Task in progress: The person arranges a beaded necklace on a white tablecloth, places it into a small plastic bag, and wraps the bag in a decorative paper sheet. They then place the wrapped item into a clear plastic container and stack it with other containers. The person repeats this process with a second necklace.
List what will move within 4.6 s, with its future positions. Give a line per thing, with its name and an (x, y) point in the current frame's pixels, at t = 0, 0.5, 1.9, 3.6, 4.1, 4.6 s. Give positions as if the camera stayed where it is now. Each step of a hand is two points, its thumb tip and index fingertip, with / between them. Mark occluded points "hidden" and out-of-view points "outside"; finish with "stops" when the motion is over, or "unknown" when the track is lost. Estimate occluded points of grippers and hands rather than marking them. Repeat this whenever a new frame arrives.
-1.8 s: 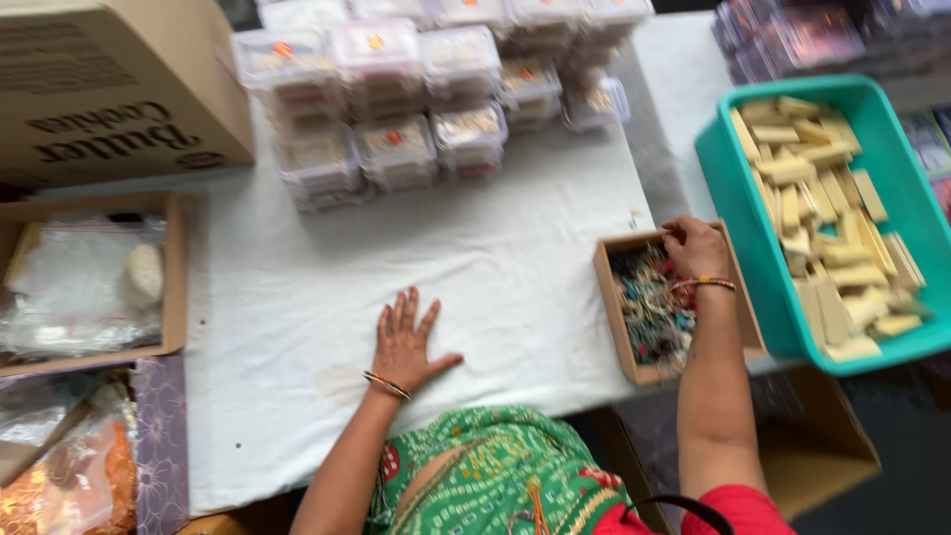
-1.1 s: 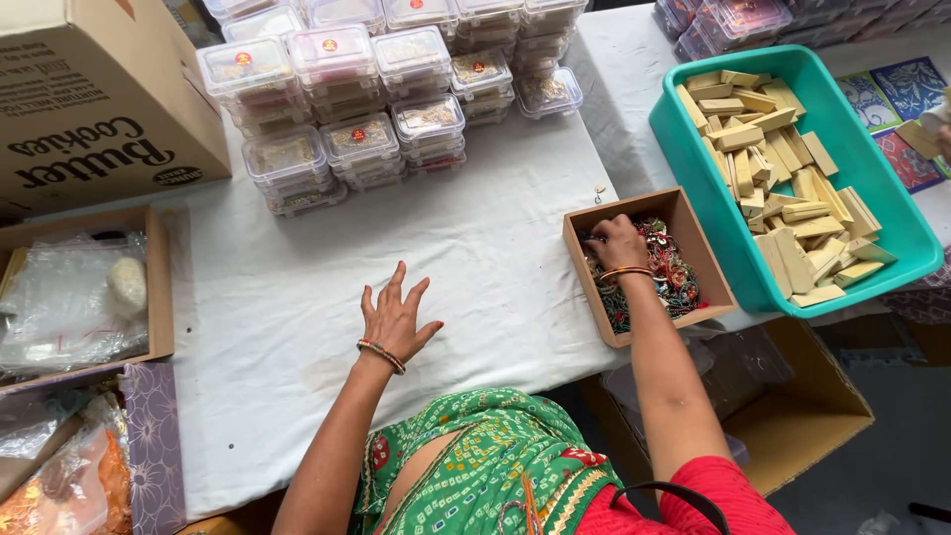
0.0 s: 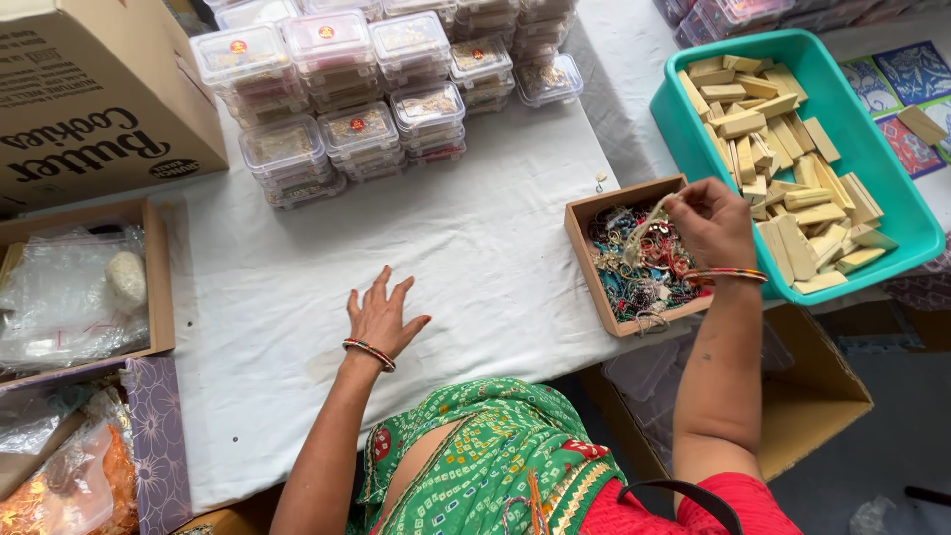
cream beaded necklace: (640, 235) (439, 277) (396, 277) (377, 268) stops
left hand: (428, 320)/(409, 280) (449, 286)/(441, 252) (345, 304)/(340, 300) unknown
right hand: (670, 200)/(677, 199) (459, 254)/(458, 252) (455, 253)/(464, 247) (435, 278)/(443, 237) (433, 266)/(441, 228) (434, 263)/(441, 227)

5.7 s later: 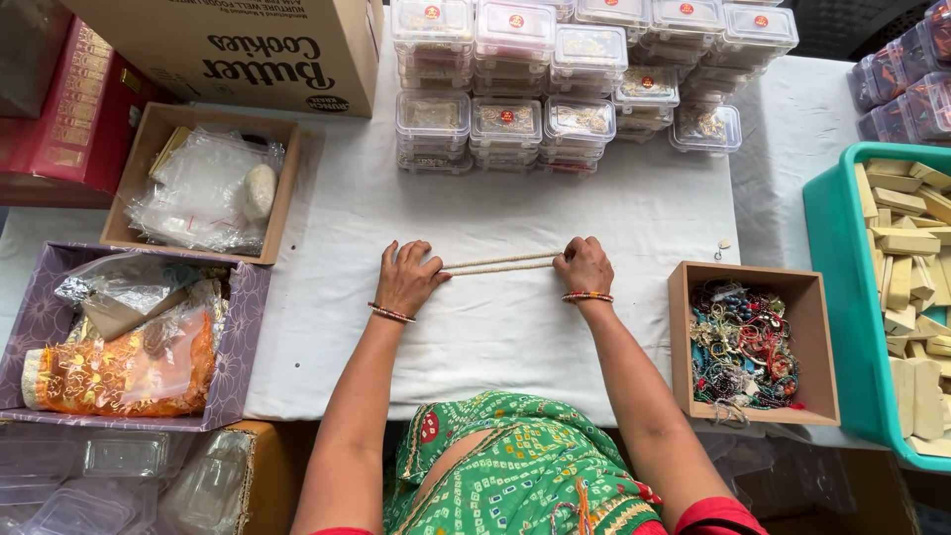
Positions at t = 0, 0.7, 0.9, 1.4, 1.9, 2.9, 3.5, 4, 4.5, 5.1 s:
cream beaded necklace: (499, 263) (510, 265) (506, 265) (504, 278) (499, 283) (504, 268) (499, 252) (509, 235) (484, 207) (510, 230)
left hand: (450, 277)/(435, 269) (489, 307)/(476, 257) (480, 289)/(476, 258) (466, 280)/(462, 274) (493, 264)/(489, 278) (500, 241)/(511, 233) (492, 231)/(505, 223) (502, 236)/(506, 228) (480, 203)/(479, 186) (493, 222)/(505, 225)
right hand: (560, 259)/(568, 257) (529, 291)/(544, 250) (534, 267)/(545, 237) (548, 268)/(546, 266) (509, 267)/(506, 255) (517, 258)/(512, 262) (513, 248)/(511, 247) (523, 212)/(527, 207) (497, 238)/(499, 232) (531, 209)/(531, 202)

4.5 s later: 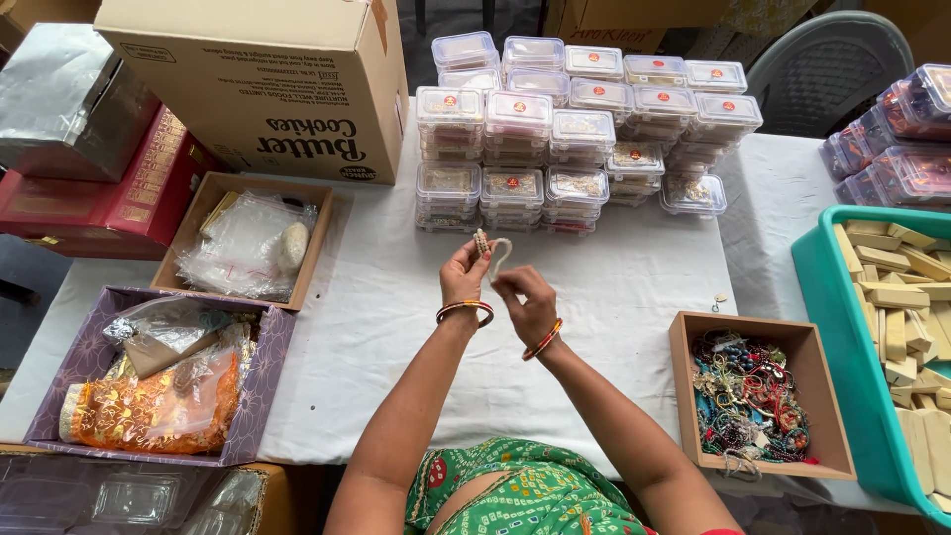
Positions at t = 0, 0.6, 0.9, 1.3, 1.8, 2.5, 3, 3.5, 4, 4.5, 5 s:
cream beaded necklace: (489, 250) (512, 269) (495, 244) (497, 263) (472, 279) (491, 307) (493, 314) (490, 318) (498, 330) (486, 341) (488, 340)
small clear plastic bag: hidden hidden hidden hidden hidden hidden hidden (235, 207) (466, 286) stops
left hand: (487, 250)/(486, 235) (498, 265)/(509, 268) (496, 260)/(497, 243) (503, 275)/(499, 267) (477, 283)/(477, 279) (286, 222)/(283, 213) (254, 239)/(244, 232) (226, 196)/(230, 203) (467, 293)/(474, 290) (468, 307)/(468, 302) (476, 312)/(474, 316)
right hand: (502, 280)/(503, 274) (533, 253)/(533, 248) (500, 278)/(501, 270) (508, 275)/(504, 273) (482, 289)/(477, 270) (495, 297)/(498, 296) (497, 306)/(501, 303) (497, 311)/(501, 307) (505, 323)/(507, 319) (487, 336)/(489, 316) (492, 341)/(485, 316)

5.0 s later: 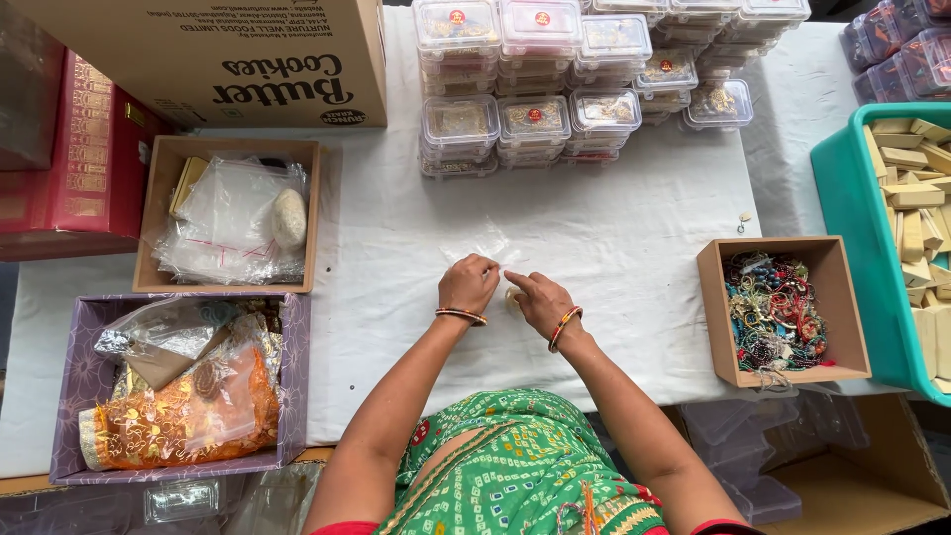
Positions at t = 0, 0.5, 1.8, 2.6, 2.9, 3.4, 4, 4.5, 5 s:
cream beaded necklace: (513, 296) (516, 276) (508, 262) (513, 256) (512, 259) (519, 259) (503, 248) hidden hidden
small clear plastic bag: (483, 248) (500, 256) (487, 247) (516, 246) (540, 245) (551, 230) (546, 240) (550, 248) (535, 233)
left hand: (499, 269)/(496, 272) (501, 267)/(507, 257) (491, 285)/(494, 279) (494, 253)/(484, 211) (507, 246)/(511, 245) (522, 242)/(525, 218) (497, 227)/(515, 237) (528, 275)/(545, 255) (524, 249)/(525, 222)
right hand: (518, 297)/(507, 271) (521, 276)/(531, 263) (515, 266)/(529, 250) (555, 237)/(557, 231) (599, 239)/(601, 230) (601, 232)/(600, 206) (604, 230)/(597, 222) (565, 234)/(579, 196) (526, 273)/(523, 259)

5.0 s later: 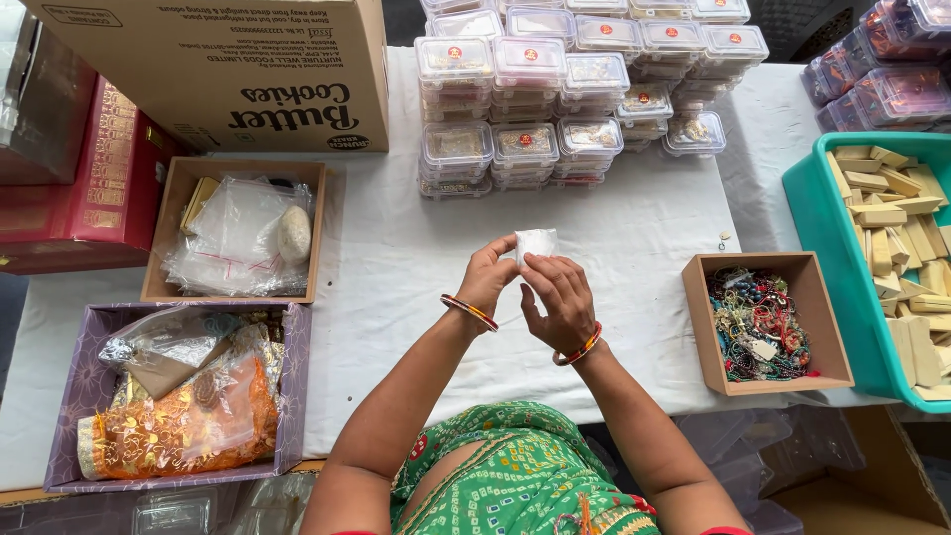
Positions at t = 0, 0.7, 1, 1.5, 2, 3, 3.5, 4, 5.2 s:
cream beaded necklace: hidden (525, 264) (519, 265) (546, 266) (549, 267) (547, 273) (550, 256) (555, 279) (613, 299)
small clear plastic bag: (535, 247) (525, 255) (521, 259) (546, 263) (548, 265) (547, 270) (552, 253) (555, 278) (613, 298)
orange pouch with gold pattern: (178, 429) (178, 429) (178, 429) (178, 429) (178, 429) (172, 428) (234, 384) (150, 409) (503, 256)
left hand: (524, 263)/(524, 239) (522, 259)/(503, 228) (516, 265)/(499, 250) (261, 311)/(251, 299) (238, 423)/(228, 415) (228, 386)/(216, 385) (157, 356)/(161, 361) (184, 394)/(177, 392) (454, 244)/(463, 210)
right hand: (527, 282)/(526, 267) (551, 265)/(561, 237) (535, 267)/(547, 236) (557, 265)/(561, 252) (562, 264)/(568, 254) (559, 268)/(565, 258) (562, 256)/(570, 245) (566, 275)/(573, 266) (625, 293)/(635, 287)

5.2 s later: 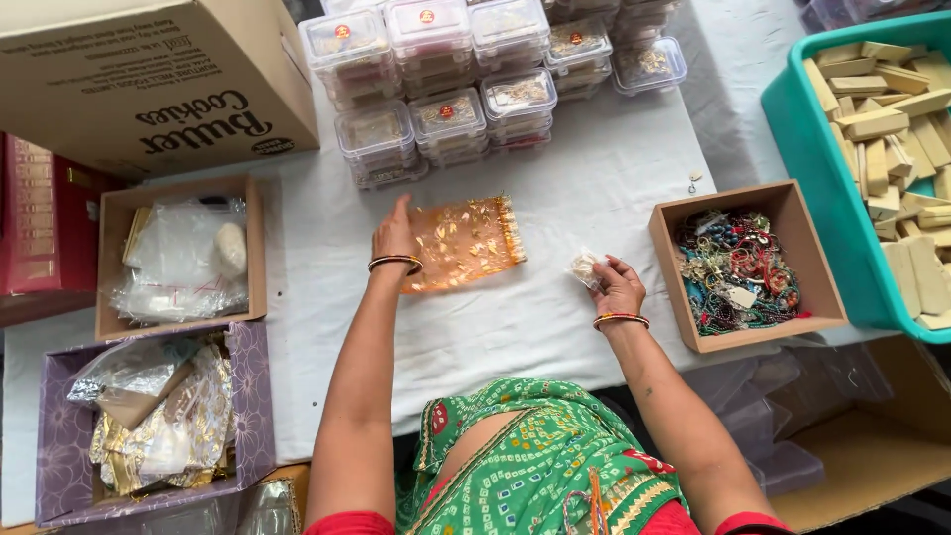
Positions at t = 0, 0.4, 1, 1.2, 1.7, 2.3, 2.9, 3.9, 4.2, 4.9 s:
cream beaded necklace: (585, 272) (559, 271) (523, 281) hidden hidden hidden hidden hidden hidden hidden
small clear plastic bag: (585, 270) (559, 270) (523, 280) hidden hidden hidden hidden hidden hidden hidden
orange pouch with gold pattern: (458, 245) (452, 245) (444, 241) (452, 246) (447, 255) (446, 252) (431, 250) (442, 243) (440, 246) (451, 223)
left hand: (409, 238)/(414, 201) (519, 254)/(500, 241) (486, 287)/(489, 271) (497, 299)/(504, 271) (492, 311)/(492, 281) (490, 319)/(499, 288) (428, 232)/(401, 200) (440, 242)/(430, 207) (446, 246)/(430, 211) (438, 240)/(437, 233)
right hand: (597, 265)/(609, 256) (571, 263)/(582, 254) (537, 279)/(542, 265) (516, 265)/(524, 260) (506, 273)/(506, 268) (471, 287)/(454, 255) (461, 257)/(447, 229) (506, 267)/(500, 248) (476, 308)/(464, 278) (514, 202)/(502, 194)

